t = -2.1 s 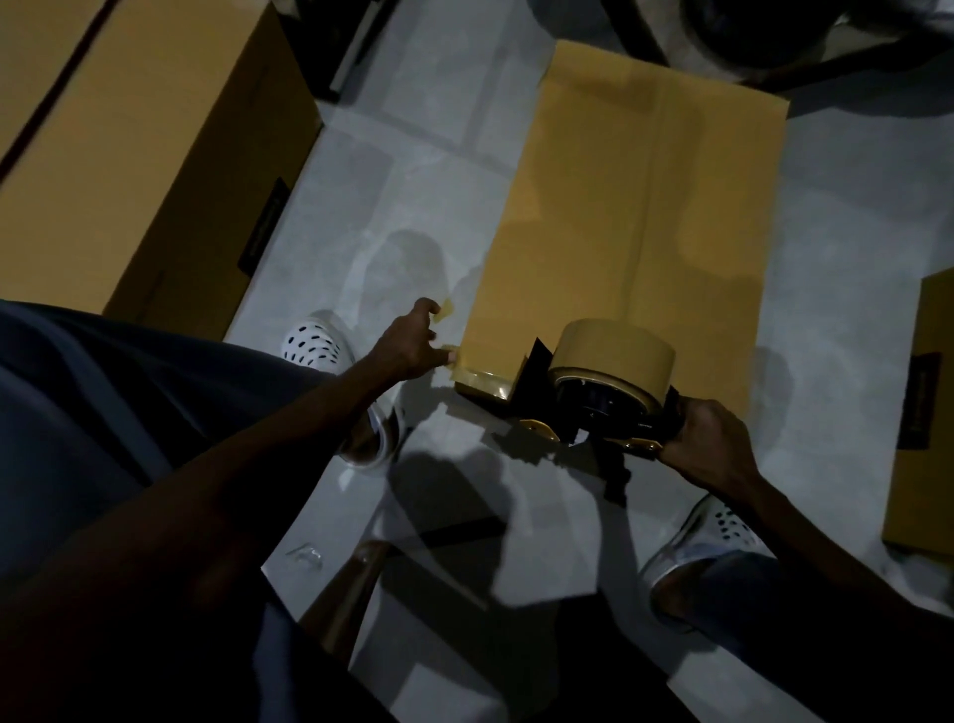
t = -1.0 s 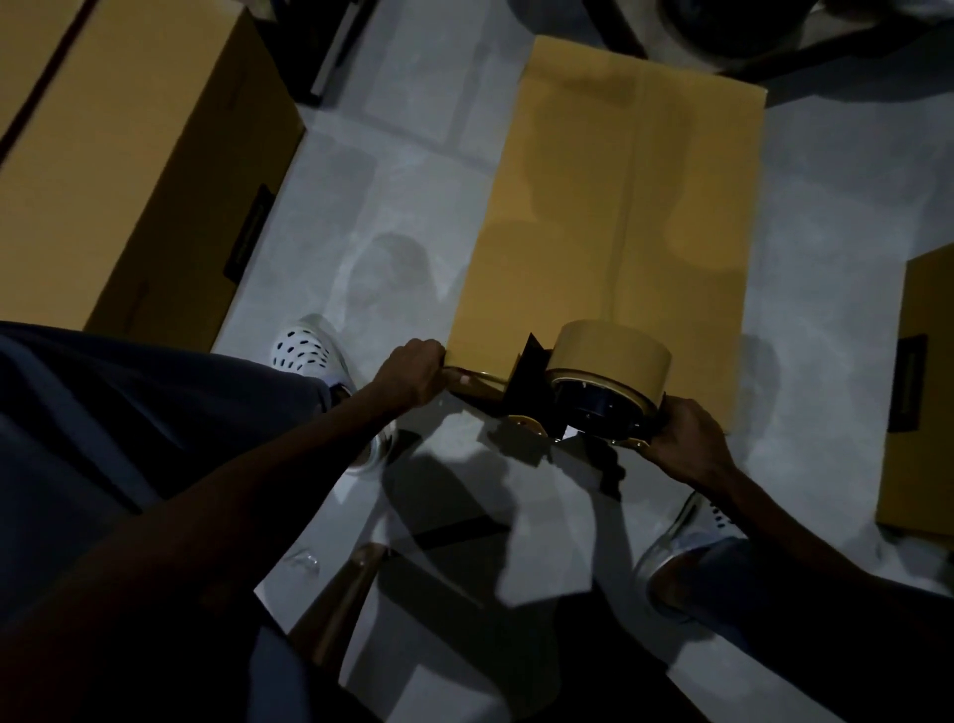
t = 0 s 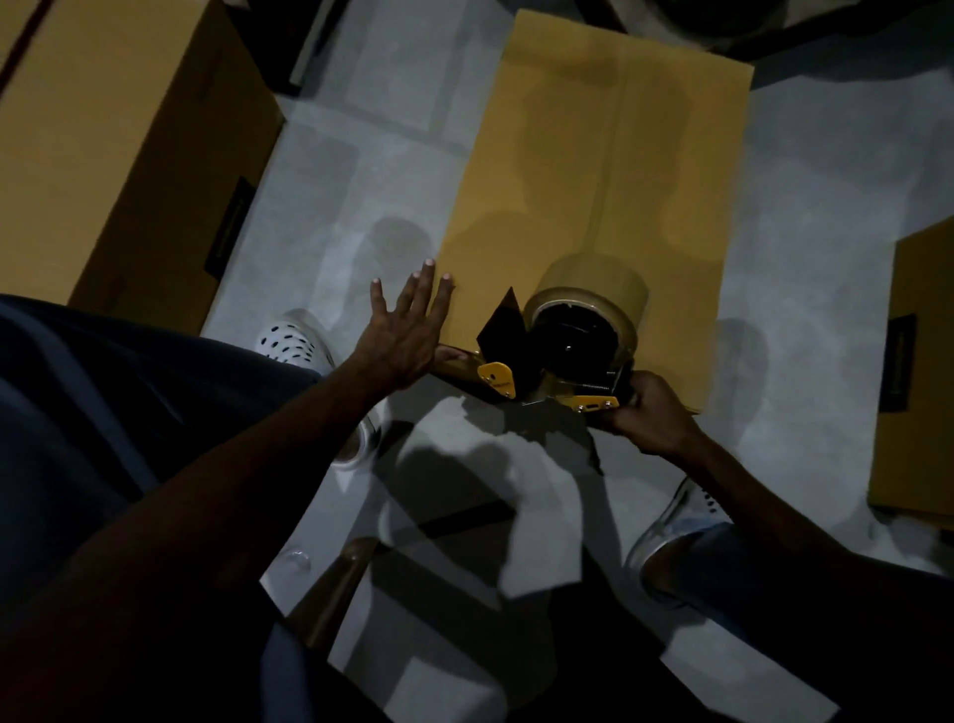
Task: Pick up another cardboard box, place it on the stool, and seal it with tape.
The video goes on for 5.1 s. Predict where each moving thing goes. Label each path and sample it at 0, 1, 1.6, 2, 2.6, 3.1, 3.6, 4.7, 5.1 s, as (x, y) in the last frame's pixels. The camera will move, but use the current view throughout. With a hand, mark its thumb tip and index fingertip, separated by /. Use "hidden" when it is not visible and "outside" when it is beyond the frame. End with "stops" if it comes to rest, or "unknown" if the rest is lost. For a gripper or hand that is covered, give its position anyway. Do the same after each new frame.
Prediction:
yellow and black tape dispenser: (572, 343) (630, 379) (645, 385) (663, 411) (681, 417) (650, 408) (732, 422) (706, 398) (707, 385)
left hand: (467, 348)/(438, 278) (401, 314)/(416, 259) (520, 348)/(520, 298) (519, 348)/(522, 296) (573, 365)/(578, 305) (545, 351)/(553, 296) (550, 352)/(552, 295) (628, 390)/(648, 311) (669, 392)/(652, 307)
right hand: (588, 414)/(588, 408) (657, 421)/(680, 422) (635, 416)/(653, 409) (690, 441)/(707, 454) (694, 450)/(712, 453) (684, 447)/(718, 452) (755, 475)/(771, 478) (757, 438)/(769, 431) (751, 432)/(768, 431)

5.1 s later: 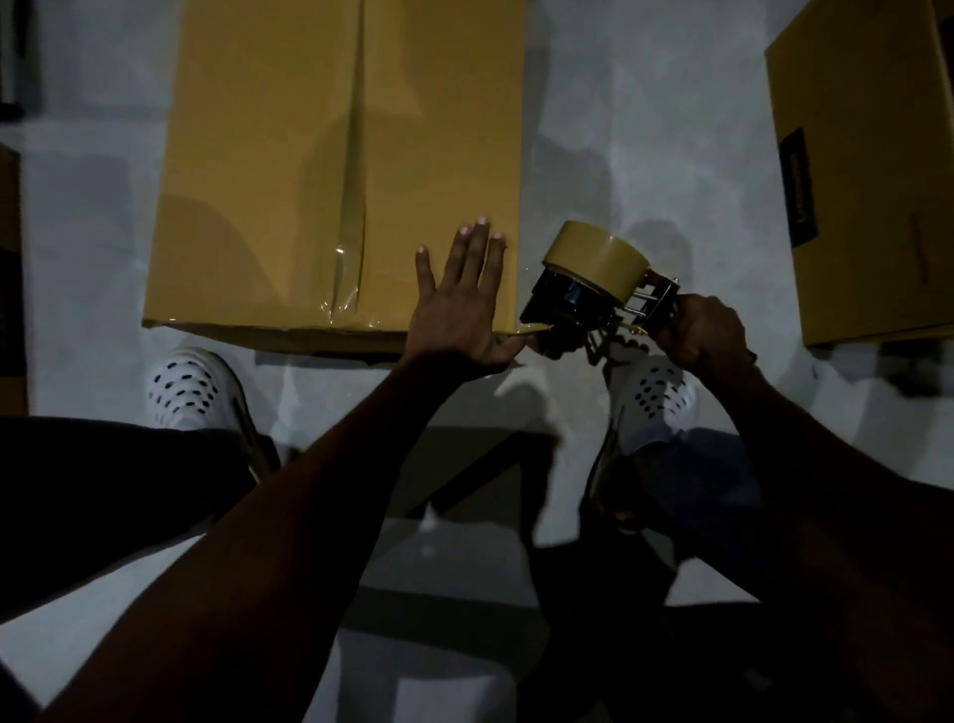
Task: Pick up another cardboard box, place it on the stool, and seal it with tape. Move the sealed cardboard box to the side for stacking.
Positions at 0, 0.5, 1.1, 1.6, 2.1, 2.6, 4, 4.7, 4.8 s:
yellow and black tape dispenser: (596, 294) (609, 313) (640, 274) outside hidden outside hidden hidden hidden
brown cardboard box: (346, 146) (346, 146) (346, 146) (346, 146) (346, 146) (346, 146) (346, 146) (341, 124) (341, 124)
left hand: (539, 327)/(491, 234) (528, 321)/(494, 229) (503, 229)/(478, 263) (737, 264)/(677, 320) unknown
right hand: (653, 330)/(672, 322) (661, 353)/(679, 340) (678, 344)/(703, 328) outside unknown

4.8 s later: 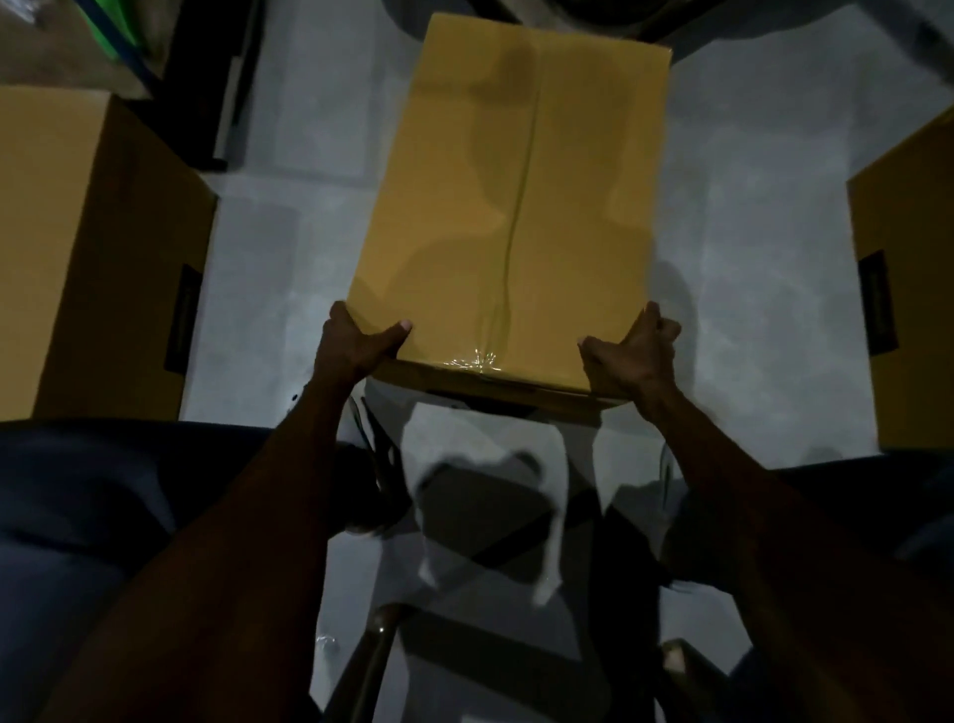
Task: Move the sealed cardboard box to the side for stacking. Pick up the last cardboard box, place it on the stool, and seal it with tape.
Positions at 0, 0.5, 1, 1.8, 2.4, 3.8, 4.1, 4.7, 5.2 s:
brown cardboard box: (514, 216) (525, 218) (649, 203) hidden hidden hidden hidden hidden hidden
brown cardboard box: (89, 253) (89, 253) (89, 253) (89, 253) (89, 253) (89, 253) (89, 253) (89, 253) outside
left hand: (413, 323)/(363, 312) (433, 282)/(359, 274) (513, 237)/(432, 258) unknown
right hand: (578, 336)/(645, 313) (619, 303)/(672, 293) outside unknown

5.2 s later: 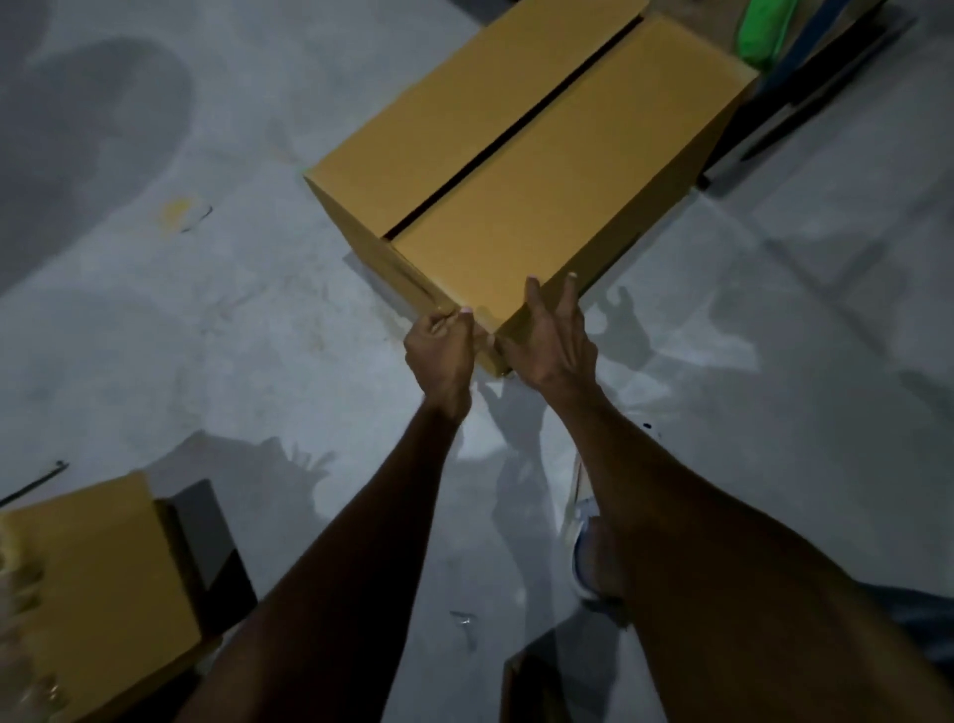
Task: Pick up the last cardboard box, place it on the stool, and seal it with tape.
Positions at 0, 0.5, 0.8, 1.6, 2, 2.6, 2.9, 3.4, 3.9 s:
brown cardboard box: (522, 164) (537, 156) (542, 145) (584, 212) (558, 202) hidden hidden outside outside
left hand: (468, 314)/(468, 314) (473, 329)/(481, 306) (453, 317)/(469, 297) (467, 295)/(390, 255) (408, 247)/(383, 276) unknown
right hand: (490, 341)/(529, 275) (505, 342)/(519, 277) (513, 336)/(526, 283) (611, 332)/(668, 334) (688, 163)/(747, 153) unknown

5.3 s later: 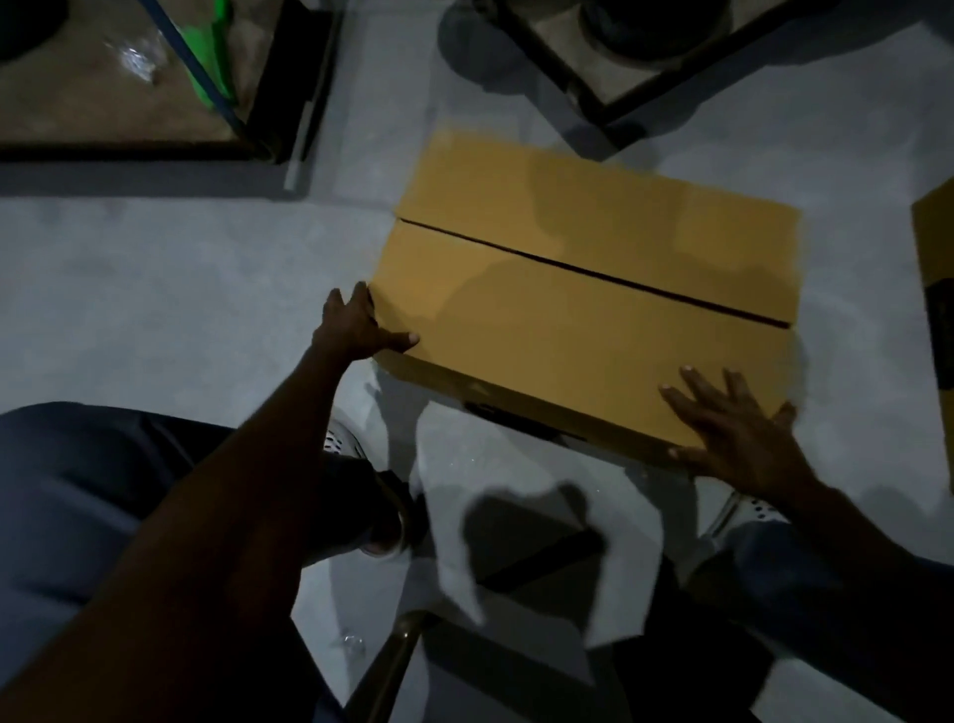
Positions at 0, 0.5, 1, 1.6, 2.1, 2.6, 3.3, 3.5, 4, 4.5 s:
yellow and black tape dispenser: hidden hidden hidden hidden hidden hidden hidden hidden (761, 91) (722, 7)
brown cardboard box: (589, 298) (586, 316) (566, 343) stops
left hand: (416, 341)/(368, 295) (426, 389)/(376, 361) (526, 383)/(499, 363) unknown
right hand: (667, 454)/(669, 382) (708, 430)/(761, 360) (766, 418)/(810, 355) unknown

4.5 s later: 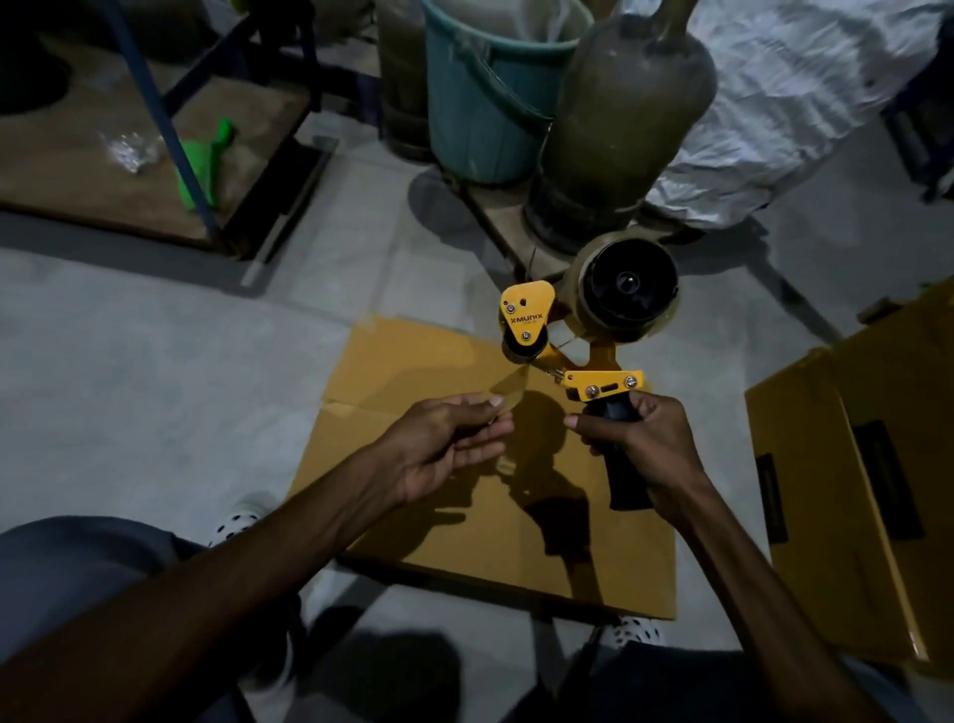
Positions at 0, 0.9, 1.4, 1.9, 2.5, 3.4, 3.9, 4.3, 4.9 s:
yellow and black tape dispenser: (596, 331) (604, 406) (591, 408) (478, 383) (432, 395) (396, 384) (453, 408) (518, 437) (451, 421)
brown cardboard box: (492, 470) (492, 470) (492, 470) (492, 470) (492, 470) (467, 449) (469, 452) (463, 450) (397, 441)
left hand: (499, 407)/(503, 401) (474, 412)/(478, 415) (336, 378)/(335, 383) (311, 378)/(312, 380) (317, 398)/(317, 399) (307, 368)/(301, 379) (313, 372)/(298, 377) (332, 375)/(304, 375) (300, 377)/(256, 351)
right hand: (571, 423)/(578, 403) (591, 487)/(586, 455) (607, 462)/(606, 469) (521, 428)/(522, 430) (491, 426)/(502, 433) (426, 433)/(433, 425) (489, 458)/(491, 449) (550, 478)/(565, 478) (479, 470)/(491, 457)

